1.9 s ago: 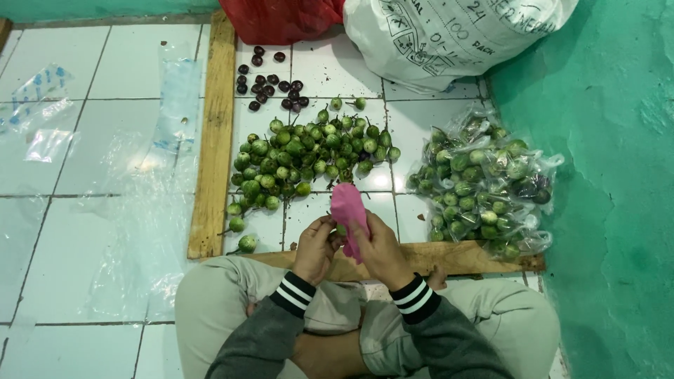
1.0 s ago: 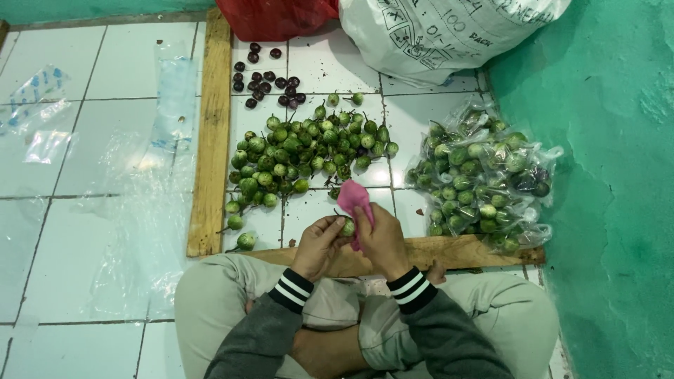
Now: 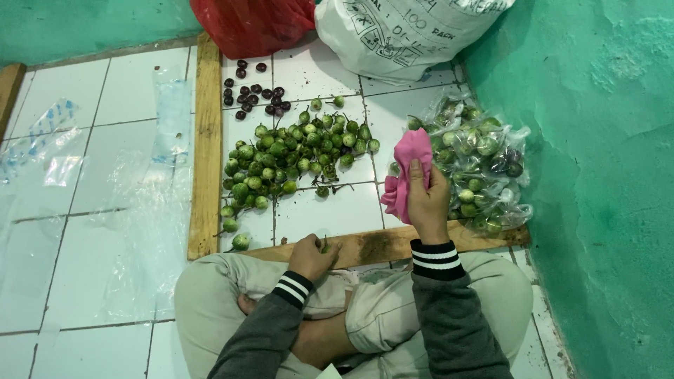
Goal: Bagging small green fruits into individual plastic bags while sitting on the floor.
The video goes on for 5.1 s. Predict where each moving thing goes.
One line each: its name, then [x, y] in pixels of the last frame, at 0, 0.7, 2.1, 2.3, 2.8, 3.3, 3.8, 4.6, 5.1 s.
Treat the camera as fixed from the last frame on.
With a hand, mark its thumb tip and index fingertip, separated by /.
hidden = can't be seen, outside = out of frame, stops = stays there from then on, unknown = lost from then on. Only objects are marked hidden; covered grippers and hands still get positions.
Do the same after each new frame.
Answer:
pink cloth: [408, 168] [437, 162] [323, 206] [313, 214] [317, 245] [338, 268] [344, 295] [374, 168] [341, 139]
small oval green fruit: hidden hidden hidden hidden hidden hidden hidden [298, 264] [279, 91]
left hand: [336, 247]/[321, 252] [349, 186]/[340, 177] [324, 219]/[323, 213] [316, 232]/[315, 228] [318, 251]/[316, 239] [325, 274]/[328, 258] [338, 299]/[338, 288] [362, 188]/[363, 174] [322, 144]/[330, 157]
right hand: [411, 162]/[405, 184] [460, 147]/[434, 152] [321, 218]/[330, 210] [308, 227]/[318, 230] [327, 235]/[319, 261] [350, 264]/[344, 286] [343, 310]/[348, 300] [370, 161]/[362, 191] [350, 131]/[334, 159]

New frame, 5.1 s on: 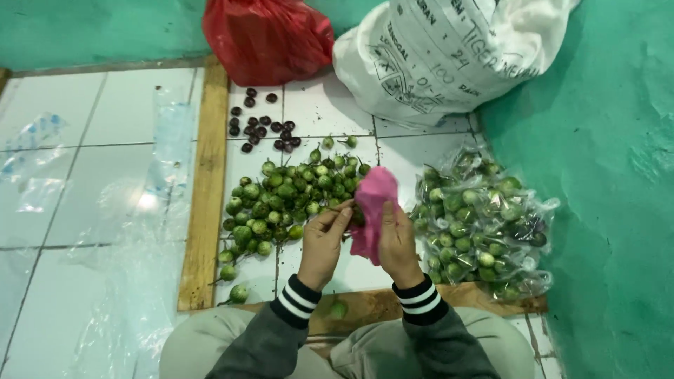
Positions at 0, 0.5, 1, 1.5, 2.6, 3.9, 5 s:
pink cloth: [374, 207] [381, 202] [368, 210] [372, 213] [399, 220] [410, 216] [374, 226]
small oval green fruit: [358, 216] [365, 203] [348, 211] [346, 208] [318, 305] [323, 316] [323, 316]
left hand: [350, 208]/[358, 222] [348, 210]/[357, 215] [355, 222]/[358, 211] [351, 221]/[350, 203] [315, 290]/[309, 291] [334, 237]/[319, 228] [369, 227]/[369, 222]
right hand: [386, 201]/[364, 227] [386, 194]/[375, 216] [361, 213]/[357, 217] [368, 210]/[360, 218] [383, 218]/[379, 229] [407, 209]/[400, 235] [374, 215]/[372, 224]

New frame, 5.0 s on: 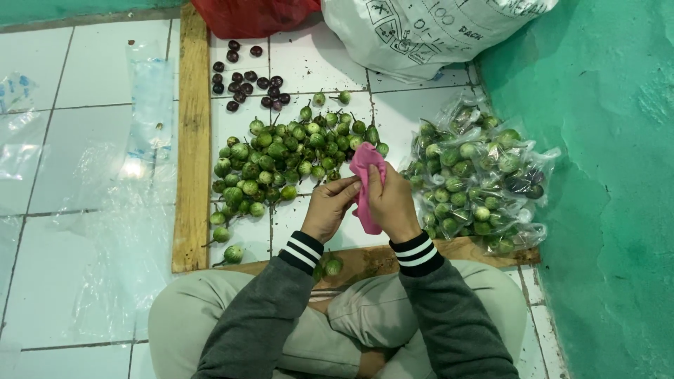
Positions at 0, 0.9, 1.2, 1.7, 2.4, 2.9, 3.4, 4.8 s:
pink cloth: [366, 181] [371, 177] [364, 171] [378, 174] [352, 187] [374, 176] [367, 181] [352, 188]
small round green fruit: hidden [360, 178] [353, 177] [354, 174] [354, 215] [354, 236] [347, 261] [348, 268]
left hand: [362, 184]/[362, 179] [354, 174]/[356, 170] [345, 171]/[349, 171] [345, 168]/[347, 177] [341, 176]/[341, 179] [354, 220]/[350, 220] [350, 248]/[340, 249] [304, 255]/[298, 241]
right hand: [366, 169]/[364, 179] [369, 165]/[367, 173] [341, 183]/[366, 140] [383, 163]/[370, 163] [340, 184]/[344, 166] [369, 173]/[372, 170] [357, 181]/[365, 178] [338, 218]/[341, 206]

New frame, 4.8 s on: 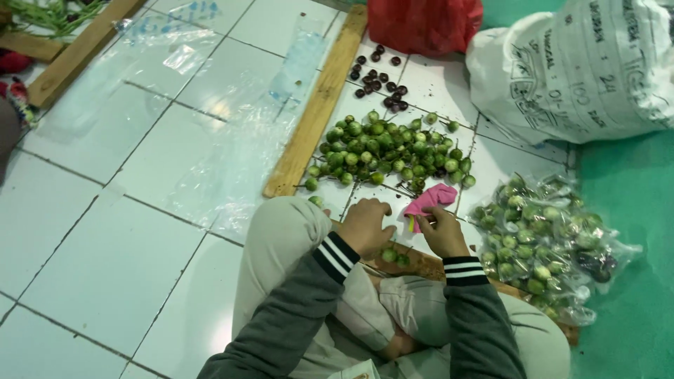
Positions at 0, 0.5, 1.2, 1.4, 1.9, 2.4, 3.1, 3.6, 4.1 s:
small clear plastic bag: hidden hidden [228, 165] [228, 165] [318, 138] [425, 150] [448, 181] [437, 176] [416, 164]
left hand: [392, 226]/[388, 215] [267, 184]/[263, 181] [235, 183]/[221, 177] [229, 175]/[229, 177] [279, 159]/[287, 152] [413, 157]/[392, 118] [437, 191]/[449, 174] [438, 191]/[432, 193] [434, 191]/[433, 197]
right hand: [418, 216]/[422, 210] [356, 209]/[353, 207] [246, 183]/[260, 184] [252, 180]/[264, 184] [329, 143]/[336, 144] [440, 162]/[438, 164] [448, 193]/[454, 182] [455, 195]/[457, 193] [453, 204]/[445, 198]

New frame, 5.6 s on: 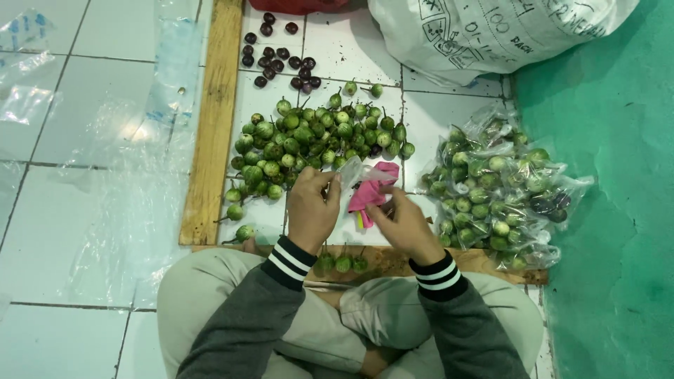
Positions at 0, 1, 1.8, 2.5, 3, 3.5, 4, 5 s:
small round green fruit: [360, 264] hidden [360, 255] [367, 187] [370, 188] [371, 193] [368, 194] hidden
small clear plastic bag: [358, 174] [357, 179] [357, 178] [356, 169] [333, 158] [337, 159] [352, 157] [351, 195]
left hand: [333, 175]/[338, 179] [340, 180]/[342, 179] [340, 179]/[342, 178] [354, 196]/[356, 195] [368, 209]/[365, 210] [366, 215]/[363, 216] [363, 222]/[357, 223] [342, 199]/[339, 194]
right hand: [365, 209]/[378, 195] [369, 257]/[371, 251] [372, 263]/[355, 248] [377, 196]/[376, 176] [372, 195]/[372, 178] [371, 199]/[366, 186] [381, 198]/[379, 191] [359, 218]/[362, 217]

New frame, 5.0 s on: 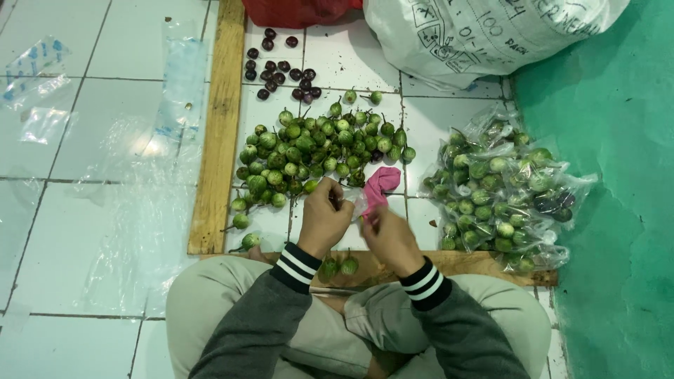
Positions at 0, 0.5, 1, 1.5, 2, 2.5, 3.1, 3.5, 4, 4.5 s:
small round green fruit: [349, 266] [348, 269] [362, 197] [352, 201] [349, 205] [346, 209] [351, 217] [355, 221] [346, 219] hidden
small oval green fruit: [330, 268] [330, 268] [330, 268] [330, 268] [330, 268] [330, 268] [330, 268] [333, 262] [360, 225] [357, 209]
left hand: [344, 204]/[341, 200] [342, 197]/[343, 192] [342, 188]/[345, 186] [341, 191]/[343, 189] [345, 200]/[349, 184] [331, 195]/[333, 182] [339, 194]/[341, 191] [339, 195]/[345, 192] [332, 191]/[337, 192] [349, 201]/[352, 199]
right hand: [363, 223]/[366, 222] [342, 276]/[356, 258] [363, 201]/[364, 190] [342, 210]/[352, 195] [349, 208]/[352, 207] [356, 204]/[357, 199] [354, 227]/[363, 241] [325, 264]/[342, 262] [362, 238]/[363, 220] [352, 219]/[360, 200]

